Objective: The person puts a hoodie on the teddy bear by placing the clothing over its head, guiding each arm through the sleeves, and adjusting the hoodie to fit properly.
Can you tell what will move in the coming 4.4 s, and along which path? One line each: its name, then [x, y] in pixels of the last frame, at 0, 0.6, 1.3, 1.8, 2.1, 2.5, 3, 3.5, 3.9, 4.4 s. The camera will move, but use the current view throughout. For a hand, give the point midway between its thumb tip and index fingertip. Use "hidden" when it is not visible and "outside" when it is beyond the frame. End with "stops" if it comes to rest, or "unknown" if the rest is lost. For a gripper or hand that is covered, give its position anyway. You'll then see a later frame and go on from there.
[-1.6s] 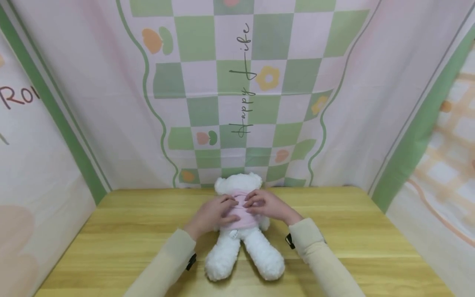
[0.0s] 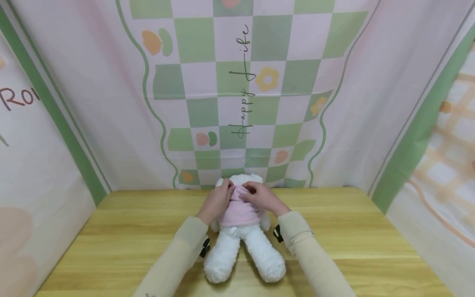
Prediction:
white teddy bear: [241, 228] [241, 228] [241, 228] [241, 227] [240, 226] [240, 224] [240, 221] [236, 219] [237, 216] [247, 218]
small pink hoodie: [240, 208] [241, 208] [241, 208] [239, 206] [241, 205] [241, 203] [237, 198] [235, 194] stops
left hand: [244, 187] [247, 192] [250, 203] [249, 206] [246, 206] [245, 207] [246, 207] [242, 205] [240, 203] [243, 208]
right hand: [249, 192] [251, 190] [254, 198] [252, 208] [260, 206] [268, 216] [261, 210] [260, 202] [261, 195] [258, 193]

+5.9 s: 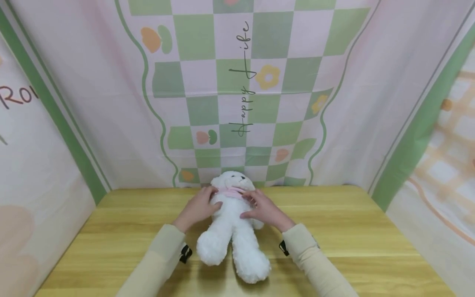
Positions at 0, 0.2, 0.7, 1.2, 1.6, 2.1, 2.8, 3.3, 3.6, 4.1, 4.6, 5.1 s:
small pink hoodie: [232, 193] [231, 193] [230, 196] [227, 199] [227, 204] [229, 201] [230, 204] [227, 203] [225, 202] [227, 203] [228, 202] [232, 204]
left hand: [230, 198] [230, 199] [227, 204] [226, 208] [224, 212] [225, 212] [226, 209] [224, 212] [230, 210] [235, 215] [236, 213] [246, 216]
right hand: [250, 207] [250, 208] [248, 210] [245, 213] [246, 216] [253, 209] [254, 217] [251, 208] [243, 207] [246, 212] [253, 208] [253, 216]

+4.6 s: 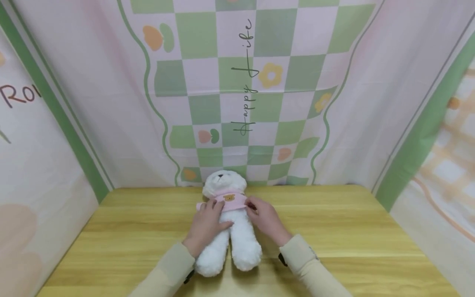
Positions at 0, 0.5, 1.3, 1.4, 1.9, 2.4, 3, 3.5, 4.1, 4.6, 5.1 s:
white teddy bear: [231, 218] [237, 222] [234, 225] [234, 225] [235, 225] [236, 227] [237, 226] [236, 227] [237, 229] stops
left hand: [238, 213] [249, 216] [242, 217] [243, 216] [245, 215] [245, 213] [241, 215] [240, 216] [242, 218] [245, 217] [245, 221]
right hand: [255, 208] [255, 215] [259, 205] [263, 203] [258, 214] [257, 216] [272, 208] [262, 208] [264, 214] [263, 215] [266, 207]

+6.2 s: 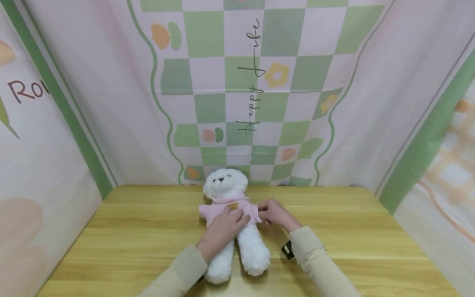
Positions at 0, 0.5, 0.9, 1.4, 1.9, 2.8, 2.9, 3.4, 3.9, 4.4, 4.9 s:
white teddy bear: [243, 229] [243, 231] [243, 232] [244, 232] [245, 232] [245, 230] [246, 230] [246, 229] [244, 225] [240, 219] [239, 219]
left hand: [252, 220] [251, 224] [247, 227] [249, 226] [252, 225] [250, 223] [250, 223] [251, 222] [251, 209] [230, 207] [231, 204]
right hand: [269, 216] [273, 212] [276, 205] [275, 211] [273, 194] [270, 201] [271, 201] [268, 205] [255, 197] [249, 210] [254, 210]

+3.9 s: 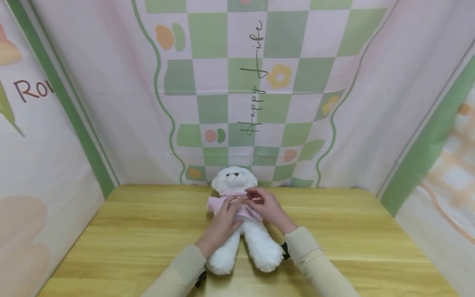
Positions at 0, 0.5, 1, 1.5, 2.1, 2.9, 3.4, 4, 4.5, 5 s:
left hand: [253, 209] [232, 207] [232, 204] [233, 202] [232, 203] [235, 205] [231, 202] [235, 206] [226, 197] [232, 199]
right hand: [257, 197] [251, 211] [255, 211] [244, 206] [246, 209] [246, 208] [249, 211] [250, 210] [250, 212] [248, 208]

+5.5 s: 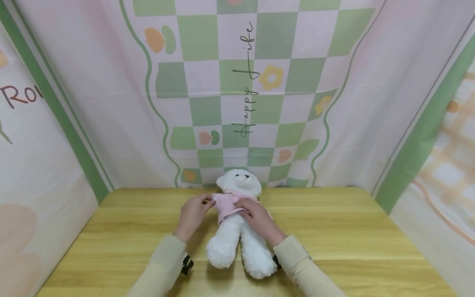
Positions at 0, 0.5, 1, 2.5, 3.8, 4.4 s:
left hand: [224, 201] [213, 198] [213, 199] [242, 218] [235, 217] [217, 203]
right hand: [245, 210] [242, 215] [247, 211] [255, 216] [266, 206] [265, 205]

